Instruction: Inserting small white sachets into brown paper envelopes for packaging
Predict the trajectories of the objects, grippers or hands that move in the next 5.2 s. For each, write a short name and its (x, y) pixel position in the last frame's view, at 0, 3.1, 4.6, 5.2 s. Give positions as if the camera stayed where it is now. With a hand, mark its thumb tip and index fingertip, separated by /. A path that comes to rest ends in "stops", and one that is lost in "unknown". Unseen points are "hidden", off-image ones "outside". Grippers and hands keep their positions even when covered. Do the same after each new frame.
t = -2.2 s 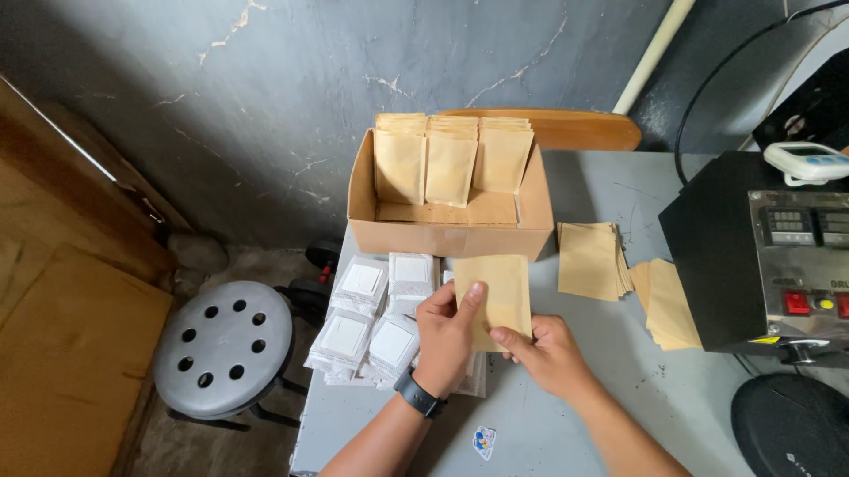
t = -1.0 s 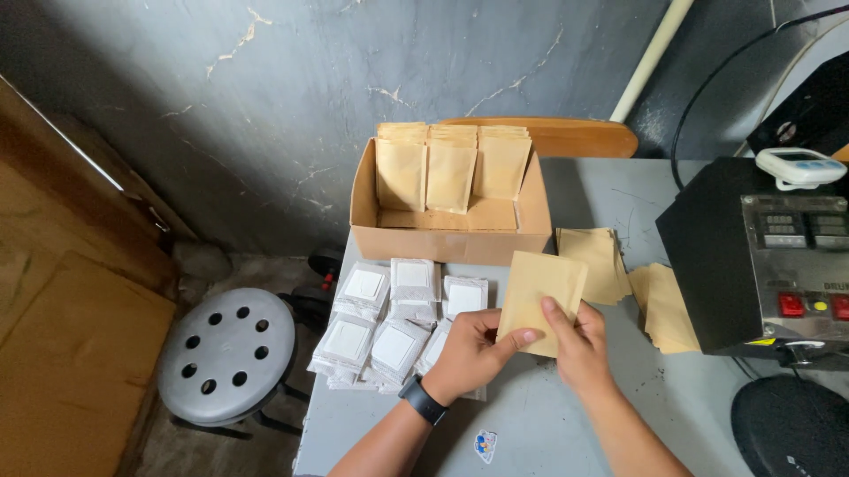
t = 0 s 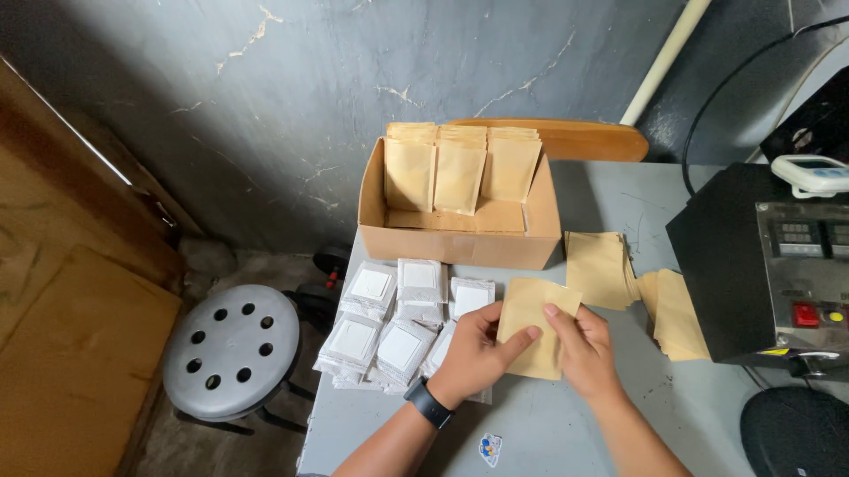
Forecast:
brown paper envelope: (537, 327) (522, 282) (516, 319) (584, 259)
left hand: (535, 330)/(536, 319) outside/(498, 460) (508, 312)/(471, 324) (479, 285)/(481, 282)
right hand: (551, 308)/(542, 319) (526, 311)/(526, 330) (534, 326)/(531, 318) (603, 264)/(604, 260)

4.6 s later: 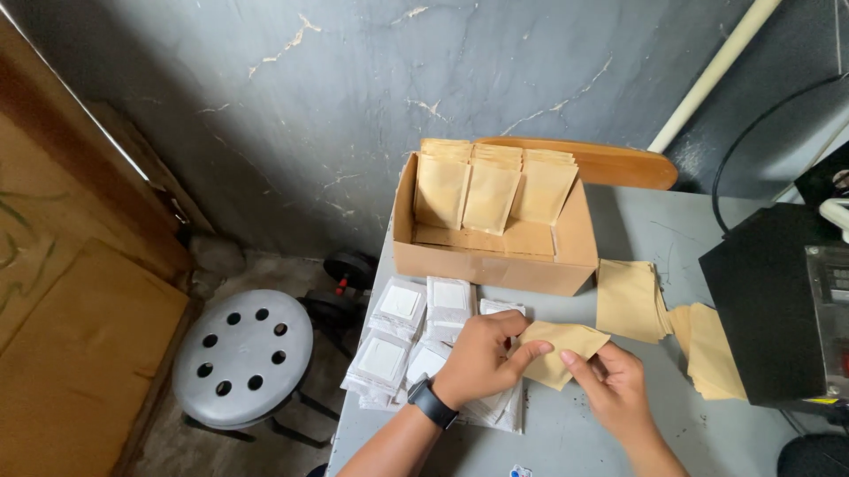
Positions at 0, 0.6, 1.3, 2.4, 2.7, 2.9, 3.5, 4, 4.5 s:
brown paper envelope: (557, 351) (629, 293) (557, 199) (543, 194) stops
left hand: (549, 344)/(508, 352) (517, 312)/(519, 309) (525, 326)/(535, 320) (533, 333)/(540, 328) (532, 335)/(541, 328) (529, 333)/(541, 325) (468, 305)/(497, 290) (459, 286)/(478, 280) (490, 306)/(508, 302)
right hand: (567, 356)/(562, 347) (643, 297)/(643, 293) (574, 199)/(577, 195) (561, 193)/(576, 166) (558, 201)/(561, 186) (561, 201)/(558, 195) (578, 333)/(546, 331) (607, 335)/(610, 306) (646, 315)/(642, 314)

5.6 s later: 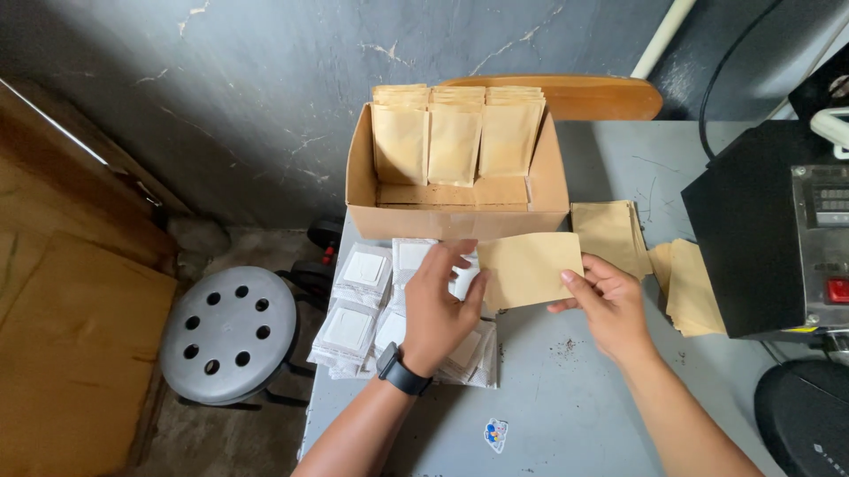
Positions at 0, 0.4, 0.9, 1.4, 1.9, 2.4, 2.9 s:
brown paper envelope: (531, 269) (492, 284) (496, 280) (488, 282) (487, 290) (500, 300) (494, 299)
left hand: (483, 272)/(475, 244) (540, 318)/(521, 311) (534, 313)/(523, 316) (528, 314)/(524, 319) (527, 310)/(521, 313) (534, 321)/(528, 321) (467, 277)/(464, 248)
right hand: (569, 273)/(563, 259) (537, 319)/(527, 325) (538, 325)/(508, 291) (536, 323)/(506, 318) (550, 307)/(547, 319) (542, 314)/(542, 303) (552, 324)/(547, 336)

